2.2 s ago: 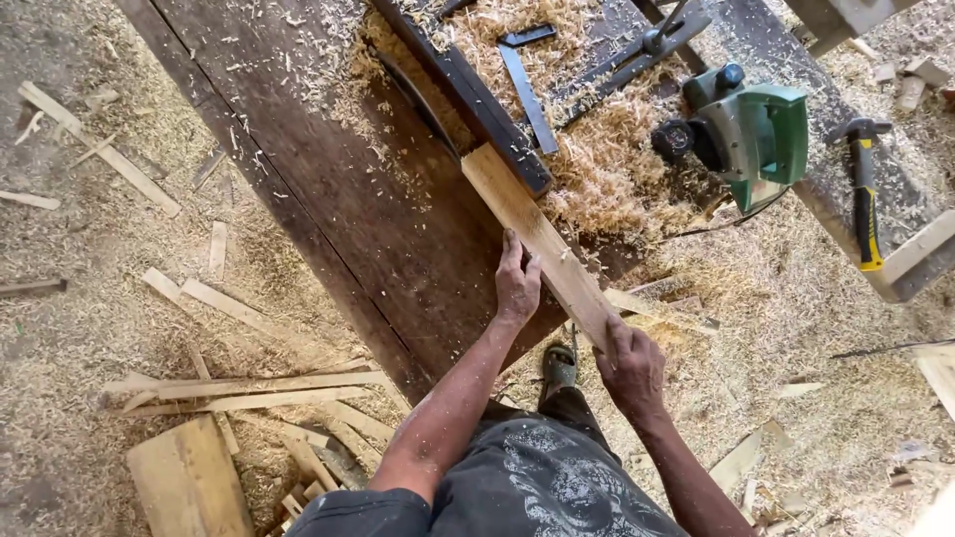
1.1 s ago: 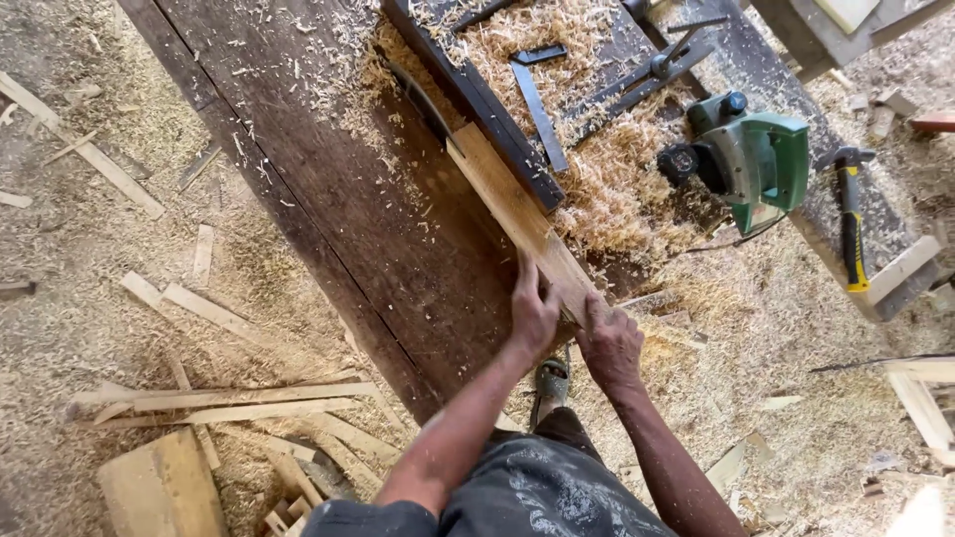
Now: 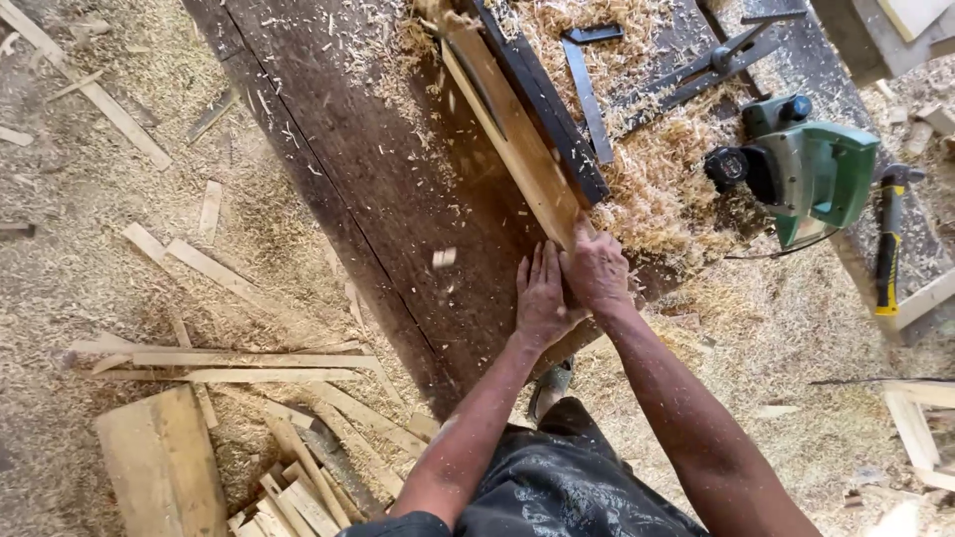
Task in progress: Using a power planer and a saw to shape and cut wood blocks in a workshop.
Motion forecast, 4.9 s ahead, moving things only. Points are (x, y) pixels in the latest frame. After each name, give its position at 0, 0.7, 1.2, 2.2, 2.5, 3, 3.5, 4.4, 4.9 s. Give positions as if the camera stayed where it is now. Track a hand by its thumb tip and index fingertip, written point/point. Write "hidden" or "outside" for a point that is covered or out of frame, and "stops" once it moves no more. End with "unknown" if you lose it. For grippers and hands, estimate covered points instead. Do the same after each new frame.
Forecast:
pale wood block: (515, 142) (524, 122) (504, 99) outside outside outside (354, 36) (580, 326) (498, 298)
thin wood offcut strip: (497, 146) (497, 146) (497, 146) (497, 146) (497, 146) (249, 100) (333, 386) stops
left hand: (598, 311)/(554, 245) (586, 255)/(541, 196) (570, 236)/(505, 179) (359, 180)/(294, 189) (367, 189)/(307, 197) (386, 179)/(329, 186) (414, 247)/(369, 241) (584, 339)/(593, 299) (553, 314)/(509, 287)
right hand: (567, 247)/(584, 206) (603, 247)/(576, 188) (576, 208)/(578, 180) (520, 76)/(506, 44) outside (250, 55)/(267, 36) (384, 164)/(391, 130) (850, 360)/(698, 360) (704, 389)/(649, 337)

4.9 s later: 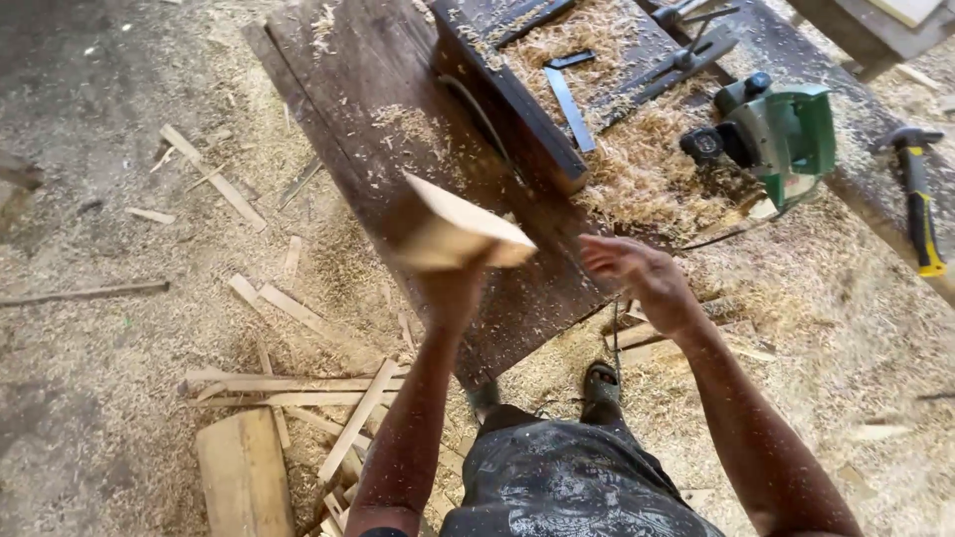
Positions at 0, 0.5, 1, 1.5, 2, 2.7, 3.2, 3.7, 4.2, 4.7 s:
pale wood block: (455, 227) (578, 283) (592, 289) (612, 290) (596, 263) (584, 252) (577, 239) (557, 201) (527, 160) (527, 154)
left hand: (502, 238)/(462, 217) (548, 235)/(523, 245) (618, 290)/(555, 254) (568, 298)/(560, 289) (586, 261)/(562, 244) (583, 257)/(554, 232) (579, 254)/(553, 229) (586, 289)/(580, 258) (601, 260)/(566, 232) (591, 239)/(566, 219)
right hand: (627, 267)/(588, 249) (643, 376)/(656, 361) (648, 394)/(674, 372) (681, 378)/(685, 370) (656, 363)/(670, 335) (642, 354)/(650, 324) (633, 337)/(639, 309) (613, 298)/(617, 269) (593, 246)/(589, 234) (600, 231)/(583, 202)

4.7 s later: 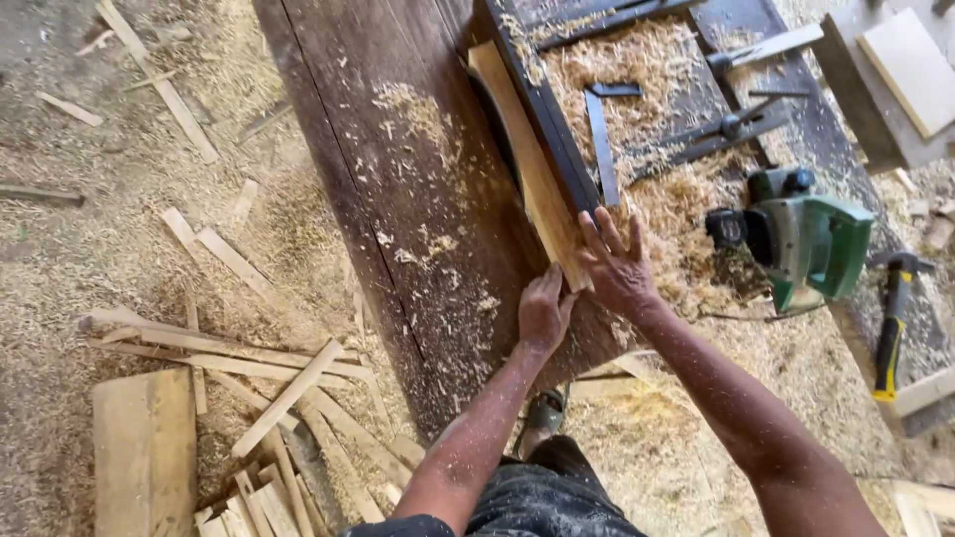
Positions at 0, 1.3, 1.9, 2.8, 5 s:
pale wood block: (530, 167) (466, 22) outside (446, 292) (650, 501)
wood block with a knot and dark edge: (668, 422) (668, 422) (668, 422) (668, 422) (591, 494)
left hand: (577, 294)/(556, 262) (367, 201)/(322, 194) (377, 186)/(341, 185) (402, 259)/(376, 239) (434, 305)/(398, 278)
right hand: (590, 286)/(580, 246) (526, 129)/(516, 99) outside (519, 362)/(485, 362) (561, 465)/(556, 459)

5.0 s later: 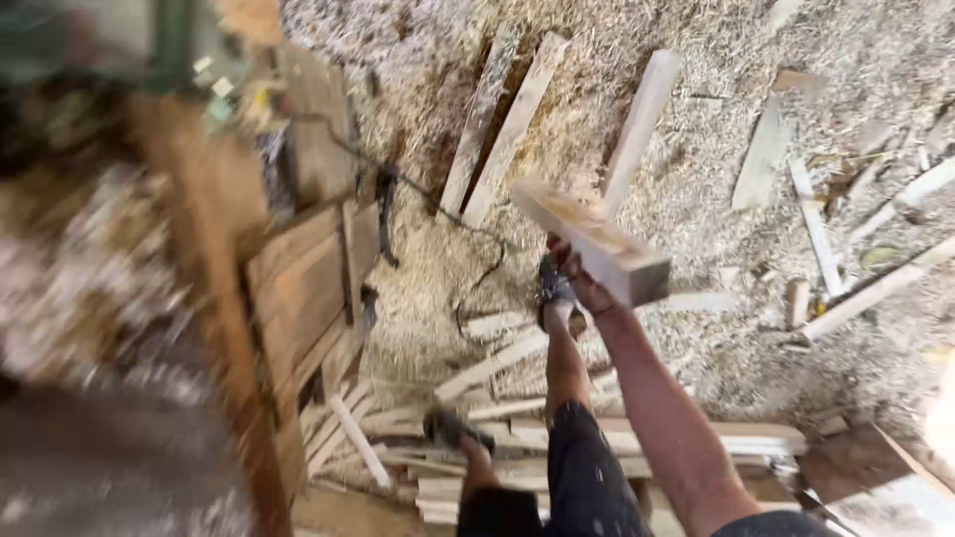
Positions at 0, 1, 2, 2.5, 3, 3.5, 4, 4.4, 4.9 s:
wood block with a knot and dark edge: (589, 242) outside outside outside outside (244, 455) (198, 446) (187, 452) (177, 438)
left hand: (185, 483)/(149, 517) outside outside outside (197, 528)/outside (224, 440)/(207, 413) (195, 426)/(169, 415) (190, 429)/(167, 417) (179, 432)/(154, 423)
right hand: (554, 236)/(567, 210) outside outside outside outside (436, 422)/(377, 403) (421, 412)/(359, 406) (408, 417)/(346, 412) (381, 406)/(335, 383)

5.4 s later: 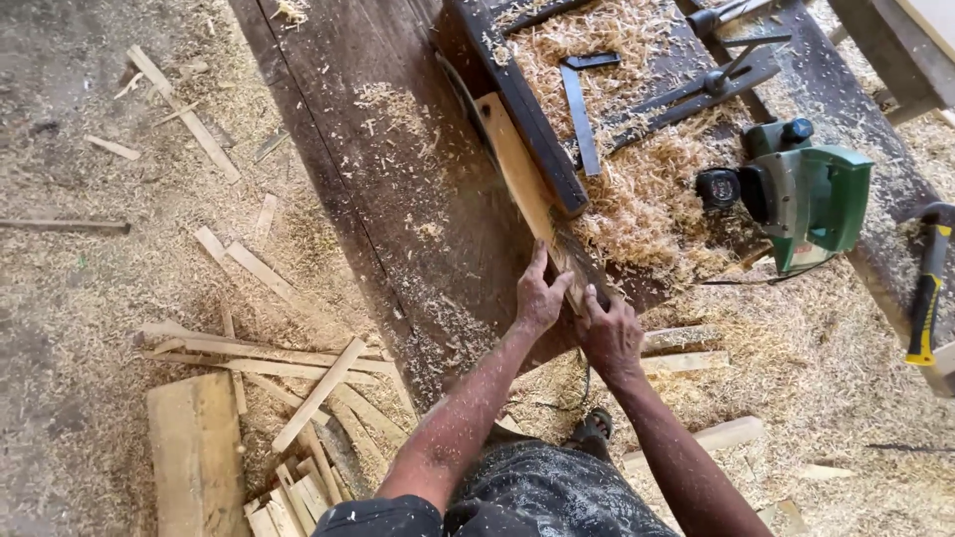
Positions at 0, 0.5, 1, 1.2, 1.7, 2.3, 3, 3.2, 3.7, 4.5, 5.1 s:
wood block with a knot and dark edge: (539, 206) (514, 150) (500, 137) (495, 127) (475, 111) (452, 47) outside outside (393, 94) (571, 283) (604, 263)
left hand: (571, 272)/(538, 235) (560, 288)/(540, 246) (557, 252)/(530, 218) (554, 247)/(527, 212) (401, 259)/(386, 253) (381, 196)/(345, 189) (391, 166)/(356, 157) (398, 162)/(364, 151) (383, 160)/(366, 158) (584, 260)/(565, 262) (587, 254)/(566, 223)
right hand: (580, 307)/(586, 286) (557, 244)/(562, 219) (568, 237)/(546, 197) (563, 215)/(546, 186) (540, 185)/(524, 163) (519, 142)/(496, 94) outside outside (445, 190)/(445, 151) (623, 413)/(647, 345) (643, 380)/(661, 346)

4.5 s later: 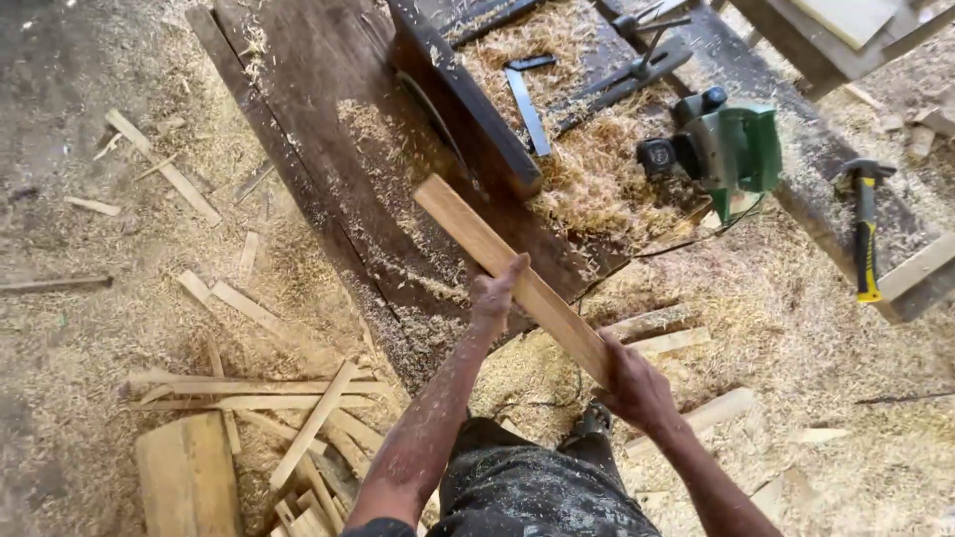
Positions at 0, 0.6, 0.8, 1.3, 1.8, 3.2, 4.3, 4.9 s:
wood block with a knot and dark edge: (519, 283) (548, 262) (543, 264) (529, 253) (520, 236) (435, 153) (357, 89) (277, 42)
left hand: (525, 259)/(511, 266) (532, 256)/(509, 232) (524, 254)/(503, 231) (512, 245)/(490, 220) (526, 260)/(501, 232) (440, 247)/(433, 237) (317, 258)/(302, 251) (319, 255)/(307, 251)
right hand: (590, 396)/(598, 327) (606, 364)/(615, 328) (603, 368)/(610, 333) (592, 353)/(598, 322) (577, 330)/(584, 298) (516, 214)/(508, 207) (420, 146)/(413, 134) (295, 110)/(287, 81)

